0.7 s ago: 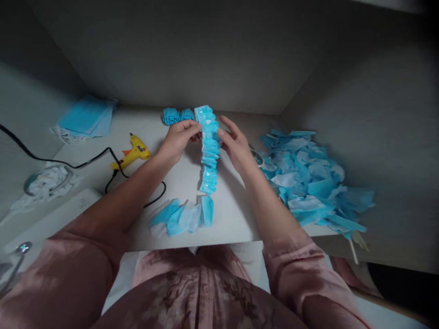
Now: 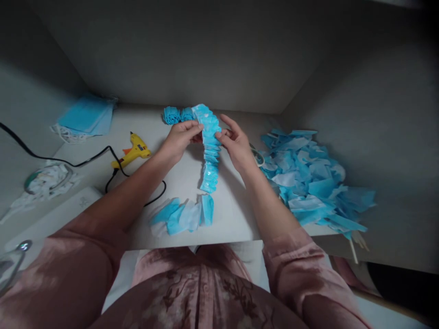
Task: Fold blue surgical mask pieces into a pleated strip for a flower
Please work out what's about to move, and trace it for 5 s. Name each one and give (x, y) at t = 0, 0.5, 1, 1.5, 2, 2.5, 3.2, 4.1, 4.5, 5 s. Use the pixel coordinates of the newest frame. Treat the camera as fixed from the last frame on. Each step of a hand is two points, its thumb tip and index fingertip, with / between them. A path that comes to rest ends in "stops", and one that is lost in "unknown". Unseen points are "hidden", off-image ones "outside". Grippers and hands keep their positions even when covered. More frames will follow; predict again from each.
left hand: (206, 122)/(203, 131) (207, 126)/(202, 133) (207, 131)/(207, 128) (210, 131)/(209, 130) (204, 130)/(203, 122) (205, 136)/(205, 122) (206, 138)/(207, 123) (202, 132)/(202, 120) (205, 124)/(206, 125) (207, 142)/(207, 121)
right hand: (218, 128)/(220, 115) (223, 124)/(222, 115) (220, 126)/(221, 117) (215, 131)/(219, 118) (210, 137)/(215, 119) (215, 131)/(221, 114) (217, 131)/(222, 114) (218, 130)/(220, 116) (216, 132)/(222, 114) (214, 132)/(220, 115)

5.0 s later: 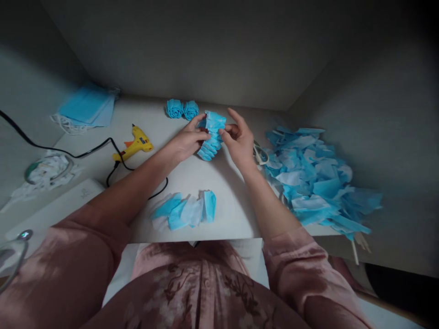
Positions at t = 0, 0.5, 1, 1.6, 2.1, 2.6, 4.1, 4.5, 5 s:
left hand: (212, 137)/(212, 115) (211, 132)/(209, 117) (209, 134)/(208, 113) (210, 131)/(205, 110) (211, 126)/(206, 107) (207, 126)/(205, 104) (210, 126)/(206, 106) (206, 117)/(200, 103) (209, 126)/(204, 106)
right hand: (219, 127)/(226, 109) (220, 127)/(227, 109) (222, 125)/(228, 110) (227, 124)/(231, 117) (220, 126)/(222, 118) (224, 123)/(224, 114) (221, 126)/(226, 112) (216, 128)/(223, 112) (219, 126)/(223, 113)

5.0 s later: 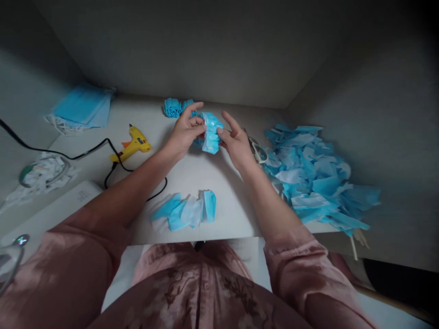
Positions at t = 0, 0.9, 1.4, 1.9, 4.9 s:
pleated blue mask strip: (211, 133) (208, 130) (212, 132) (215, 113) (211, 132)
left hand: (207, 125)/(202, 105) (204, 119)/(199, 103) (209, 124)/(204, 106) (186, 102)/(181, 90) (200, 169)/(202, 164)
right hand: (218, 125)/(221, 112) (217, 123)/(221, 111) (219, 123)/(224, 109) (233, 71)/(240, 53) (401, 240)/(380, 227)

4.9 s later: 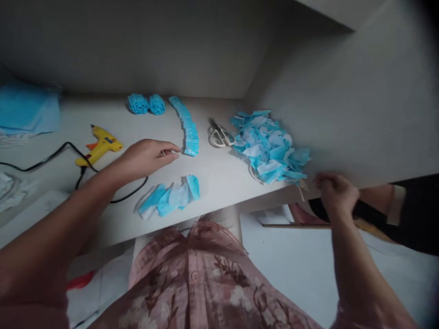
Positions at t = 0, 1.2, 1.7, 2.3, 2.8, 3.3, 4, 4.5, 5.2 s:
wooden stick with blue rolled tip: hidden hidden hidden (223, 114) (175, 129) (123, 117) (144, 125) (153, 134) (166, 154)
folded blue and white mask scrap: hidden hidden hidden (220, 135) (170, 153) (160, 166) (200, 173) (210, 180) (210, 181)
left hand: (178, 155)/(179, 152) (172, 161)/(178, 159) (171, 161)/(177, 159) (175, 147)/(182, 149) (172, 116)/(178, 123) (109, 82)/(129, 97) (146, 126)/(151, 129) (155, 134)/(160, 132) (167, 152)/(168, 155)

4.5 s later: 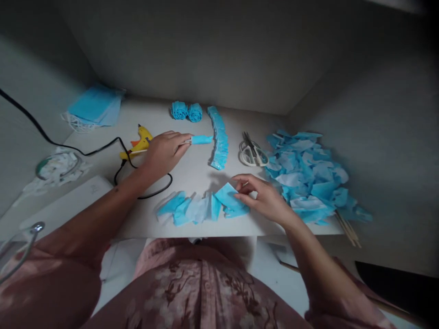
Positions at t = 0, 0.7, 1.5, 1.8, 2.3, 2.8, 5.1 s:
wooden stick with blue rolled tip: (187, 142) (194, 162) (195, 169) (196, 168) (194, 167) (154, 161) (154, 161)
left hand: (189, 143)/(193, 141) (194, 161)/(194, 164) (194, 167)/(196, 170) (195, 167)/(196, 169) (196, 163)/(199, 164) unknown
right hand: (236, 194)/(231, 180) (232, 150)/(226, 147) (237, 152)/(228, 137) (243, 148)/(234, 136) (251, 173)/(248, 173) (227, 195)/(218, 184) (380, 140)/(382, 122)

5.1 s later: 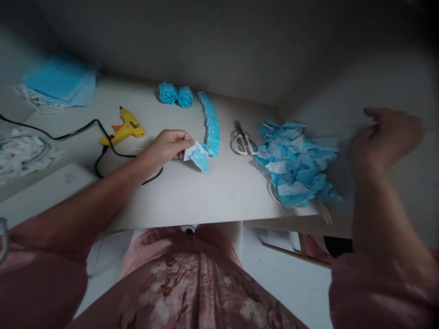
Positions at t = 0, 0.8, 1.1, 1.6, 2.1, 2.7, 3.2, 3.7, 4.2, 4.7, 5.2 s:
square mask piece, blue with white back: (192, 151) (188, 143) (191, 144) (196, 150) (194, 134) (198, 146) (204, 139) (201, 141) (199, 141) (204, 134) (195, 142)
small blue mask scrap: (201, 162) (225, 157) (322, 132) hidden hidden hidden hidden hidden hidden hidden hidden
left hand: (196, 144)/(190, 148) (188, 129)/(178, 138) (191, 129)/(181, 140) (199, 143)/(191, 146) (195, 137)/(190, 136) (195, 142)/(191, 142) (197, 149)/(191, 152) (197, 142)/(192, 143) (195, 153)/(193, 152) (199, 132)/(202, 150) (196, 139)/(197, 140)
right hand: (357, 128)/(360, 111) (229, 158)/(222, 141) (328, 131)/(325, 134) (205, 166)/(209, 117) (198, 135)/(200, 112) (203, 135)/(198, 128) (212, 129)/(210, 135) (208, 131)/(205, 137) (209, 131)/(205, 134) (214, 130)/(207, 130) (217, 125)/(202, 131)

